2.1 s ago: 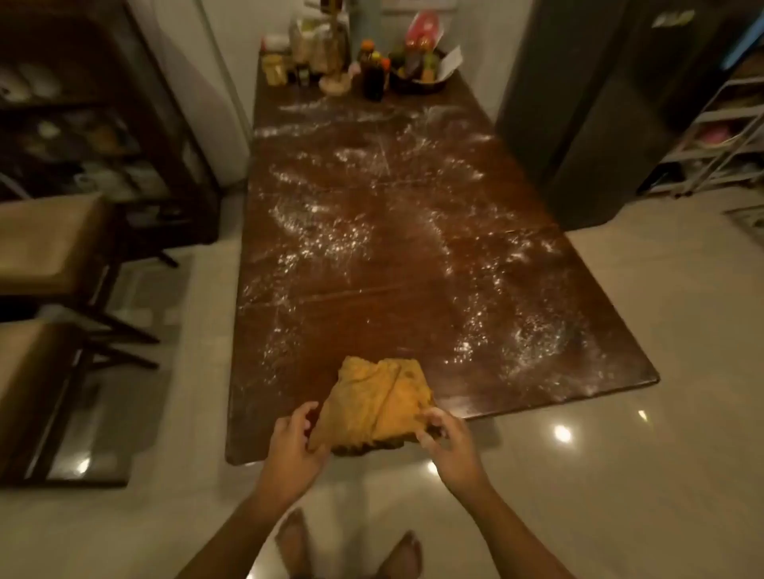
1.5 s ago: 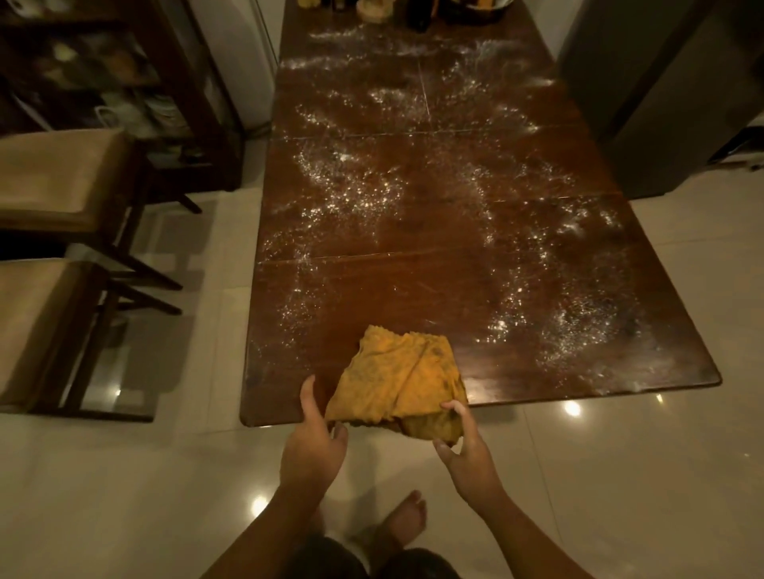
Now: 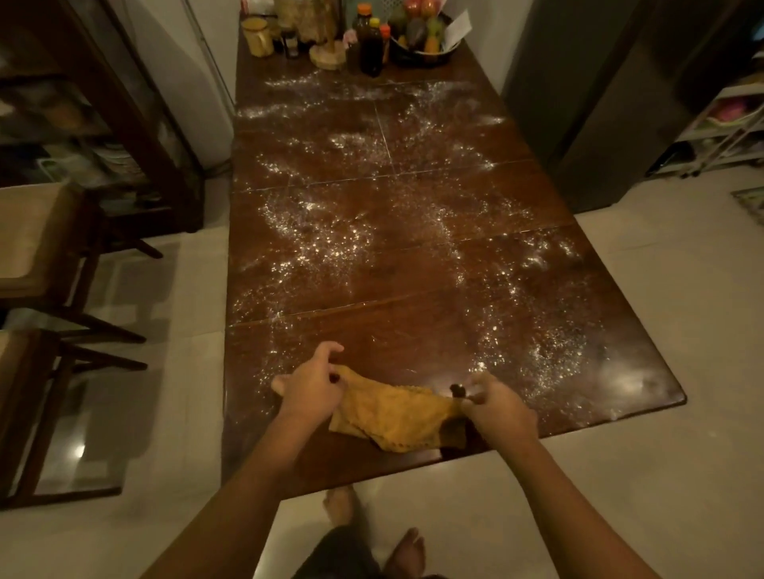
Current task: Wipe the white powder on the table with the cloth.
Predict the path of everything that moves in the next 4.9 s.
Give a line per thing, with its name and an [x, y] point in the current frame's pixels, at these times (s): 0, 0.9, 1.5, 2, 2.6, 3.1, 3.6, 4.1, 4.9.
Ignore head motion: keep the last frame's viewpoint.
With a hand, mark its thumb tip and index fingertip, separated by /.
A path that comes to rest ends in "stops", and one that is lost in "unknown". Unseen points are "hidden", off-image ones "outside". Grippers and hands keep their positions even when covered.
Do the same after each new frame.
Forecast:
yellow cloth: [394, 414] [405, 407] [444, 410] [554, 402] [592, 369] [564, 315] [525, 286] [513, 276] [500, 309]
left hand: [348, 380]/[345, 347] [382, 383]/[369, 359] [396, 433]/[368, 401] [501, 410]/[471, 373] [498, 409]/[462, 368] stops
right hand: [463, 398]/[465, 388] [420, 393]/[400, 372] [433, 447]/[408, 424] [555, 423]/[532, 398] [590, 376]/[572, 351] [561, 319]/[545, 301] [526, 286]/[514, 269] [508, 279]/[501, 260] [500, 324]/[482, 320]

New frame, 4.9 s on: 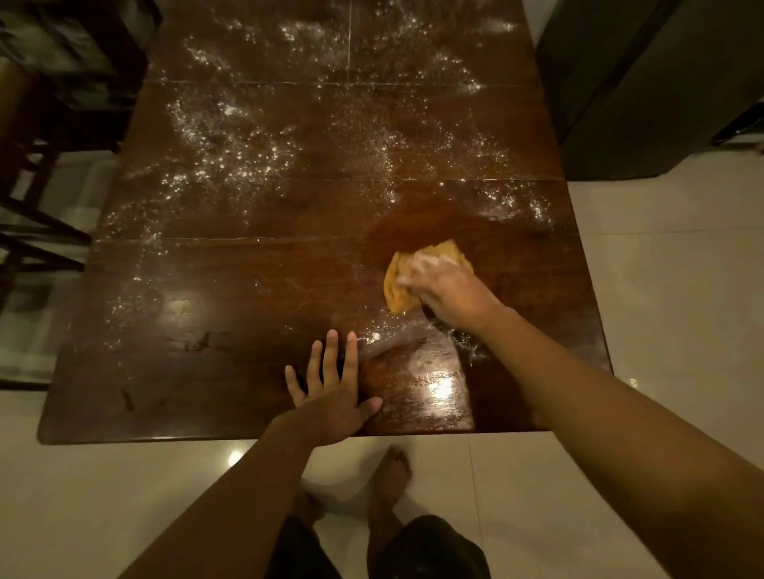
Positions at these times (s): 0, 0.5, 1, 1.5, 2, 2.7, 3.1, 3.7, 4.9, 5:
yellow cloth: [420, 272] [518, 358] [492, 307] [461, 317] [356, 312] [149, 292] [163, 253] [119, 355] [428, 288] [404, 325]
left hand: [383, 395]/[351, 335] [383, 393]/[353, 336] [383, 393]/[351, 333] [320, 408]/[270, 345] [251, 404]/[218, 348] [120, 384]/[75, 349] [119, 384]/[64, 351] [111, 422]/[36, 354] [341, 299]/[336, 249] [370, 289]/[361, 237]
right hand: [417, 290]/[396, 283] [521, 381]/[499, 353] [488, 324]/[476, 299] [457, 338]/[443, 306] [345, 328]/[334, 298] [145, 309]/[127, 295] [154, 262]/[145, 245] [146, 371]/[112, 389] [421, 316]/[408, 295] [416, 353]/[390, 346]

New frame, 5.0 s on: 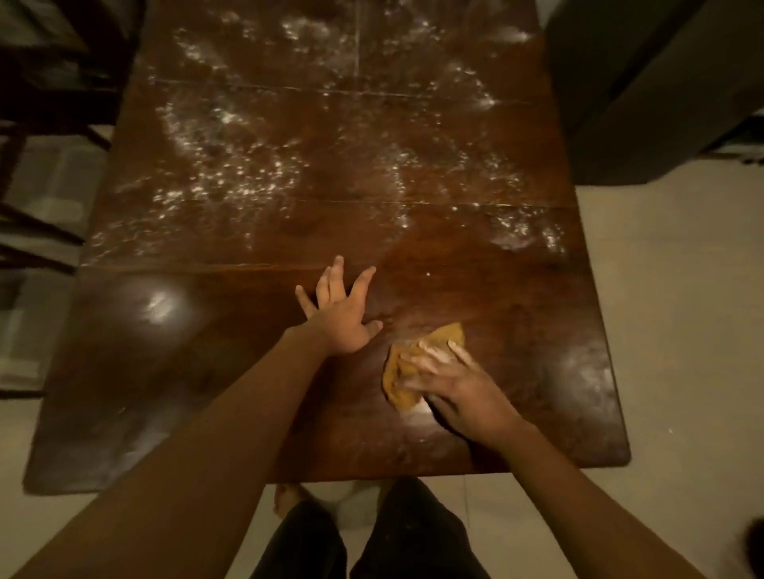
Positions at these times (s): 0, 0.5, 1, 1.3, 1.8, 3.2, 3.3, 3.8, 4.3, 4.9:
yellow cloth: [418, 361] [484, 246] [481, 201] [529, 172] [429, 140] [529, 199] [535, 203] [421, 192] [442, 284] [316, 394]
left hand: [383, 324]/[374, 268] [417, 325]/[392, 255] [420, 324]/[392, 255] [422, 325]/[393, 254] [417, 325]/[391, 253] [419, 324]/[392, 251] [419, 323]/[392, 252] [420, 322]/[370, 250] [401, 337]/[367, 253] [224, 446]/[210, 389]
right hand: [430, 391]/[403, 382] [483, 270]/[466, 250] [479, 223]/[461, 200] [531, 186]/[519, 162] [441, 146]/[421, 133] [526, 213]/[518, 192] [520, 218]/[524, 193] [413, 217]/[398, 195] [438, 313]/[422, 292] [328, 420]/[298, 412]

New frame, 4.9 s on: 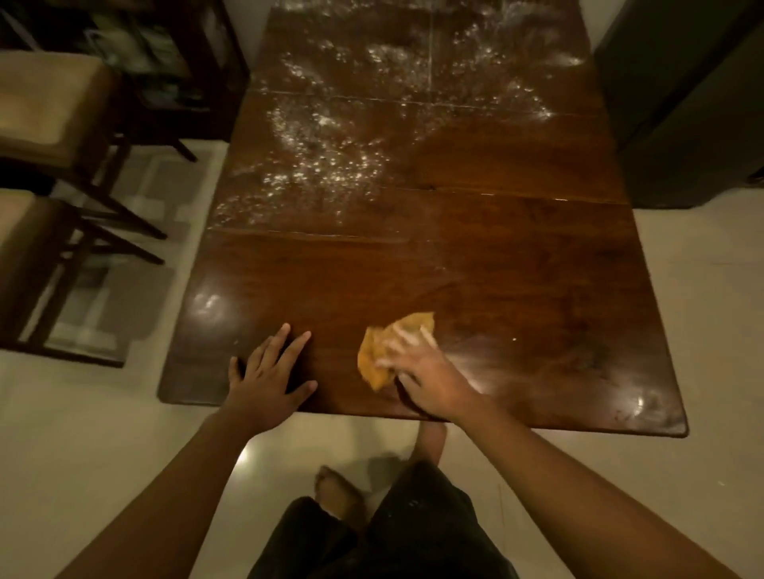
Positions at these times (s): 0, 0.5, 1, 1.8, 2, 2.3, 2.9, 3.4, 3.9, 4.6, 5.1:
yellow cloth: [392, 346] [314, 275] [328, 331] [483, 262] [396, 275] [452, 194] [346, 142] [294, 115] [239, 134] [226, 194] [228, 199]
left hand: [317, 379]/[307, 331] [195, 396]/[183, 354] [167, 391]/[166, 349] [312, 283]/[285, 237] [317, 281]/[286, 228] [319, 280]/[288, 225] [319, 278]/[285, 221] [318, 279]/[284, 218] [316, 280]/[283, 218] [315, 280]/[279, 218] [308, 280]/[278, 226]
right hand: [401, 370]/[376, 360] [310, 293]/[293, 270] [344, 345]/[316, 340] [466, 277]/[469, 256] [405, 296]/[377, 286] [451, 208]/[437, 189] [352, 150]/[336, 140] [305, 118]/[289, 110] [250, 132]/[233, 127] [238, 187]/[217, 190] [241, 205]/[221, 206]

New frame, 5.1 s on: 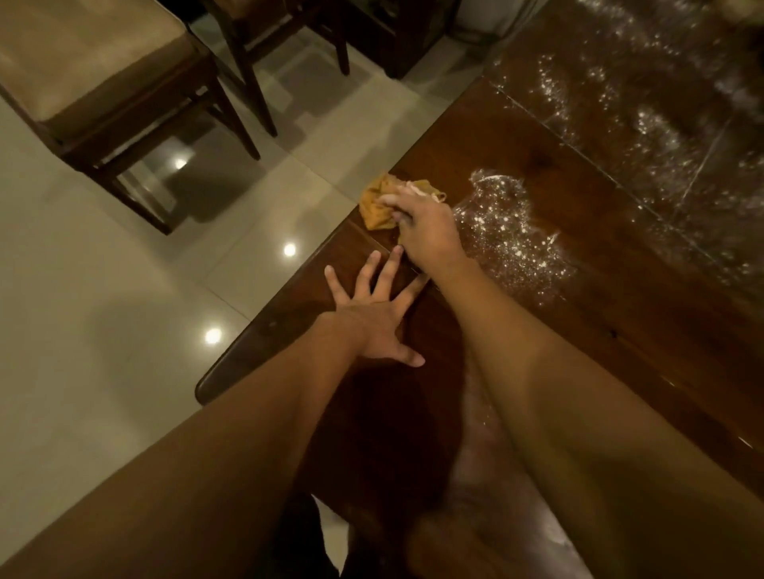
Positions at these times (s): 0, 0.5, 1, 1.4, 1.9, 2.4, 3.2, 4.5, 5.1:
yellow cloth: [392, 202] [416, 261] [492, 322] [552, 297] [559, 214] [521, 191] [549, 259] [475, 166] [444, 243]
left hand: [424, 362]/[426, 273] [383, 349]/[389, 271] [385, 355]/[420, 262] [416, 314]/[454, 221] [417, 317]/[459, 220] [415, 314]/[461, 218] [414, 313]/[461, 218] [393, 297]/[411, 218] [390, 299]/[418, 213]
right hand: [400, 218]/[379, 204] [425, 287]/[404, 271] [503, 349]/[480, 321] [551, 315]/[547, 287] [569, 202]/[573, 181] [525, 190]/[524, 170] [539, 273]/[548, 242] [470, 178]/[458, 159] [447, 271]/[420, 261]

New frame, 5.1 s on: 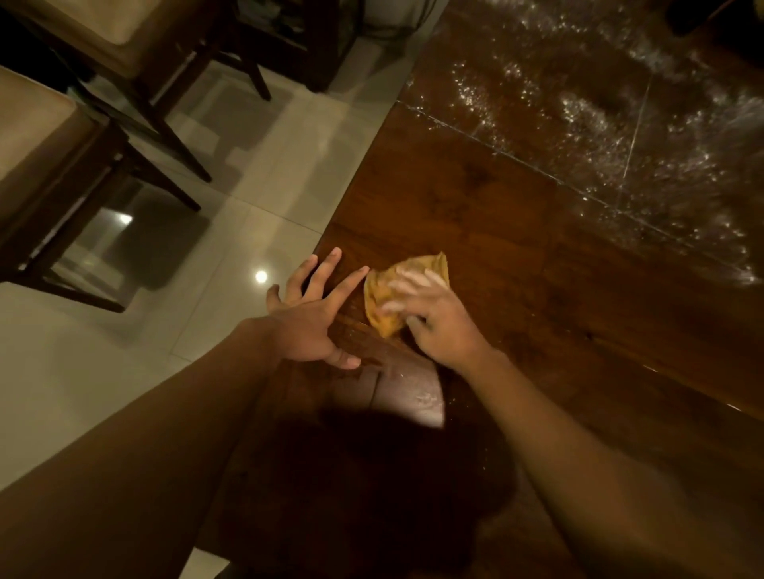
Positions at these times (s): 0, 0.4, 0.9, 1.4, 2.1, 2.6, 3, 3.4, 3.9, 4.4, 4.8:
yellow cloth: [400, 290] [447, 296] [589, 429] [620, 448] [622, 560] [559, 405] [473, 545] [361, 365] [481, 490] [481, 531] [555, 476]
left hand: [357, 367]/[365, 268] [356, 368]/[366, 265] [359, 355]/[366, 282] [398, 434]/[384, 374] [536, 531]/[537, 462] [440, 502]/[447, 437] [277, 484]/[271, 420] [203, 484]/[196, 424] [286, 467]/[303, 415] [345, 454]/[360, 394] [461, 473]/[465, 420]
right hand: [411, 317]/[380, 315] [438, 322]/[417, 298] [563, 437]/[574, 406] [601, 463]/[591, 432] outside/[599, 572] [546, 425]/[531, 384] [491, 573]/[459, 573] [362, 391]/[339, 358] [478, 517]/[459, 476] [486, 569]/[457, 536] [554, 511]/[525, 478]

